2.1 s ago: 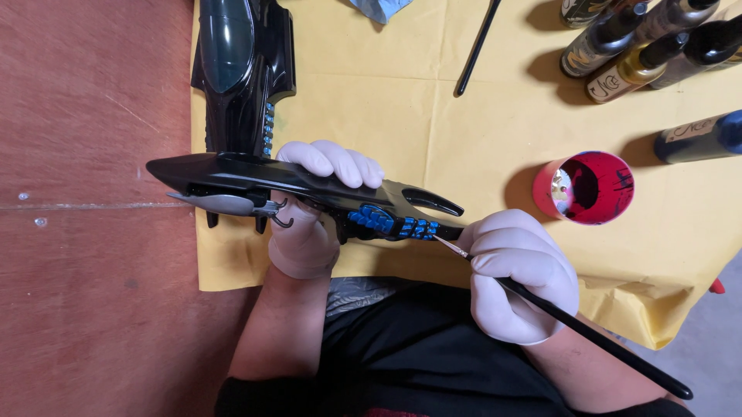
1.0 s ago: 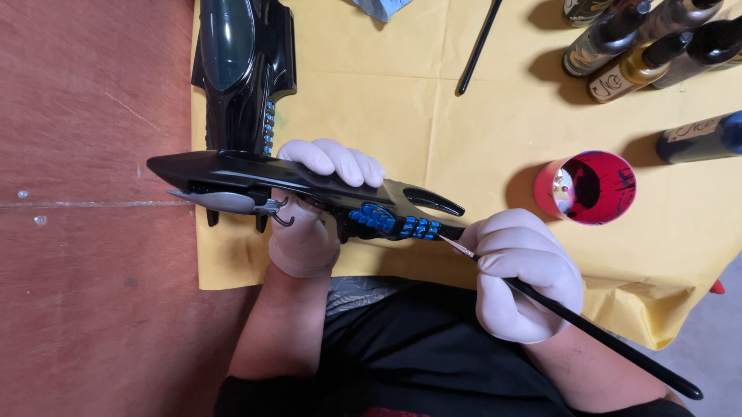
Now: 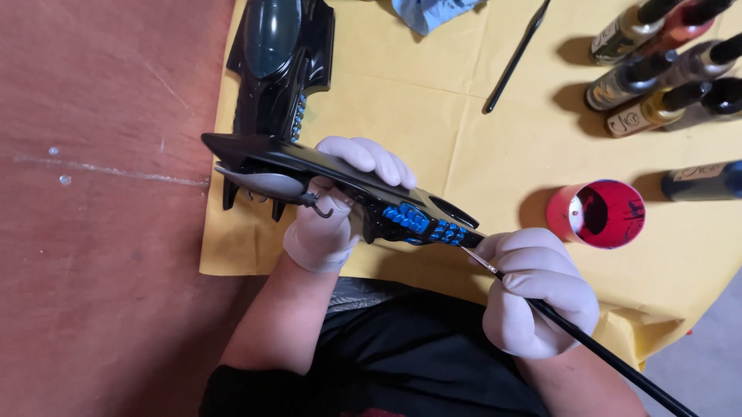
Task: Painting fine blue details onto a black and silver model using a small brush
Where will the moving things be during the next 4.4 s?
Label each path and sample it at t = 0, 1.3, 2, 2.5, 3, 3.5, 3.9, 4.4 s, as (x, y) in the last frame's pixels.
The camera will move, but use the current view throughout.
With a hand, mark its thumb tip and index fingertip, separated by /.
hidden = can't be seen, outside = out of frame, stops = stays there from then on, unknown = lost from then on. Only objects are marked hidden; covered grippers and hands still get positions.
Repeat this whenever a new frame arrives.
right hand: (509, 280)/(512, 284) (501, 268)/(504, 276) stops

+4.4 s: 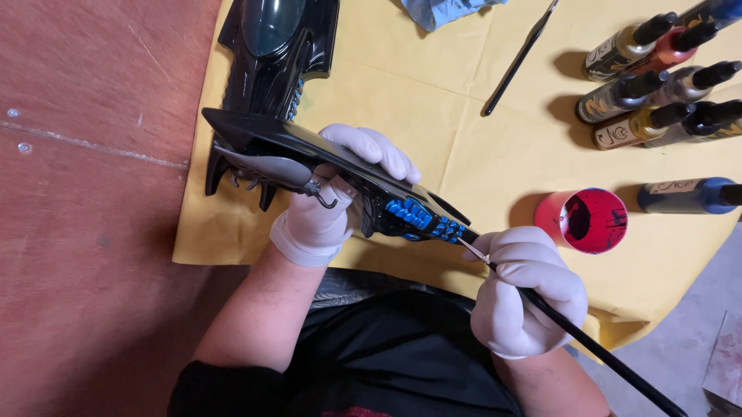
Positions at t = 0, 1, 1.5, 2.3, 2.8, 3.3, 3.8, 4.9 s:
black and silver model with blue details: (350, 176) (351, 175) (357, 170) (364, 196) (356, 200) (354, 198) stops
long black-handled fine paintbrush: (573, 330) (572, 330) (617, 344) (591, 343) (544, 344) (540, 342) stops
left hand: (344, 189)/(373, 159) (345, 188)/(373, 157) (352, 160)/(368, 142) (332, 212)/(373, 170) (331, 211)/(368, 180) stops
right hand: (500, 267)/(508, 275) (501, 269)/(508, 273) (554, 310)/(564, 303) (513, 301)/(520, 304) (478, 292)/(486, 293) (476, 282)/(483, 287) stops

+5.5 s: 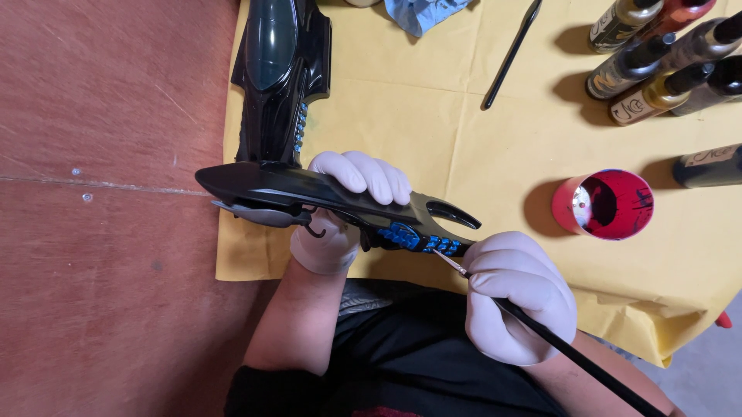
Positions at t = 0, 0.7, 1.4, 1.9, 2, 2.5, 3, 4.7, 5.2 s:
black and silver model with blue details: (345, 207) (345, 207) (345, 207) (345, 207) (345, 207) (344, 207) (344, 206) (356, 92) (359, 89)
long black-handled fine paintbrush: (547, 336) (553, 335) (548, 335) (545, 335) (545, 335) (550, 334) (555, 333) (717, 372) (705, 283)
left hand: (332, 219)/(360, 188) (327, 226)/(359, 189) (328, 226)/(360, 188) (329, 225)/(360, 188) (328, 226)/(359, 188) (330, 216)/(359, 188) (330, 215)/(358, 188) (333, 52)/(312, 67) (343, 41)/(323, 78)
right hand: (476, 275)/(481, 279) (481, 279)/(486, 279) (476, 276)/(482, 280) (477, 277)/(481, 281) (476, 277)/(481, 280) (479, 277)/(485, 281) (482, 279)/(490, 282) (685, 359)/(696, 343) (704, 293)/(693, 287)

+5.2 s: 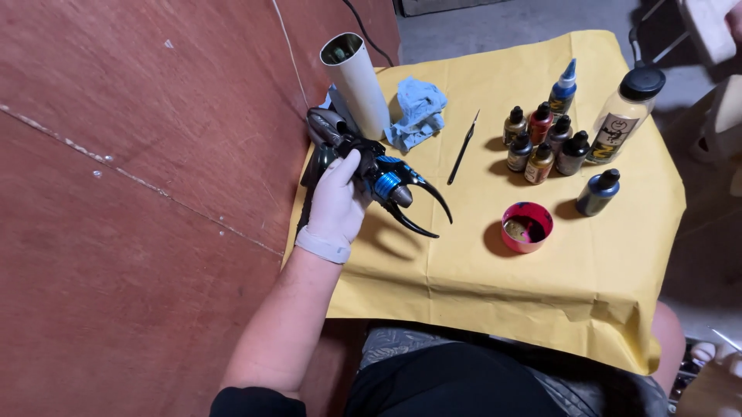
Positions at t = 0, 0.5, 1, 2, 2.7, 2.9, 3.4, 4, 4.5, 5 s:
black and silver model with blue details: (369, 166) (351, 161) (335, 171) (330, 169) (449, 79) (471, 59) (487, 46) (491, 40) (488, 39) (478, 44)
long black-handled fine paintbrush: (730, 343) hidden hidden (696, 283) (667, 279) (663, 281) (647, 274) stops
left hand: (360, 145)/(351, 161) (339, 153)/(337, 155) (323, 169)/(315, 158) (322, 168)/(319, 161) (447, 74)/(445, 76) (464, 51)/(464, 55) (485, 43)/(483, 41) (485, 41)/(483, 43) (483, 39)/(477, 44) (481, 41)/(473, 42)

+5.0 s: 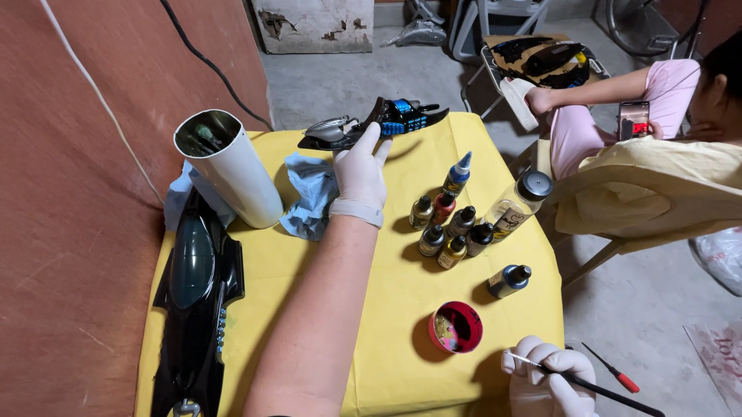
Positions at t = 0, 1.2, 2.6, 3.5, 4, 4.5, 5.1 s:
black and silver model with blue details: (371, 127) (375, 113) (302, 398) outside (304, 376) (317, 362) (317, 362)
long black-handled fine paintbrush: (583, 383) (590, 382) (570, 374) (581, 380) (593, 387) (595, 391) (580, 379)
left hand: (375, 126)/(364, 123) (381, 119)/(356, 103) (317, 399)/(285, 350) outside outside outside/(285, 416) (418, 401)/(415, 380)
right hand: (553, 379)/(549, 366) (555, 379)/(553, 366) (552, 372)/(555, 363) (550, 373)/(556, 366) (549, 372)/(555, 365) (552, 376)/(556, 367) (565, 369)/(551, 351)

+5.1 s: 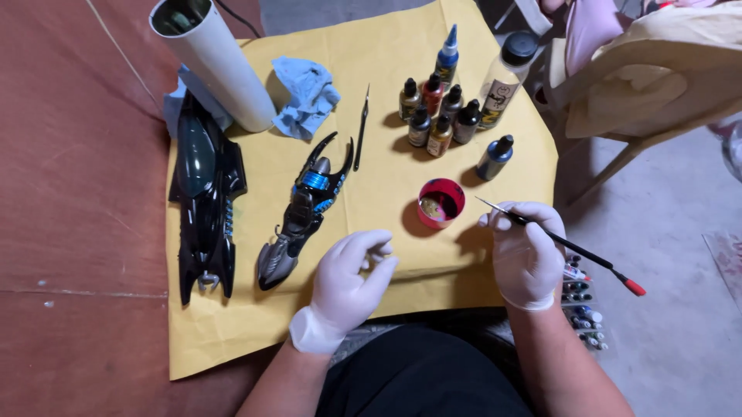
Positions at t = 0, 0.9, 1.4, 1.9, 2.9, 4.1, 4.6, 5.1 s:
long black-handled fine paintbrush: (545, 233) (537, 238) (546, 338) (464, 344) (425, 332) (486, 317) (458, 300) (367, 193)
crumpled blue cloth: (304, 97) (317, 88) (361, 219) (392, 251) (395, 266) (347, 234) (297, 51) hidden
left hand: (394, 259)/(389, 240) (300, 93)/(321, 90) (319, 237)/(321, 209) (374, 270)/(362, 239) (378, 271)/(405, 254) (331, 244)/(331, 245) (301, 69)/(309, 56) (301, 76)/(289, 60)
right hand: (532, 226)/(520, 212) (514, 232)/(513, 219) (517, 333)/(515, 310) (436, 327)/(427, 314) (445, 346)/(435, 326) (468, 315)/(462, 301) (453, 309)/(439, 271) (368, 225)/(369, 220)

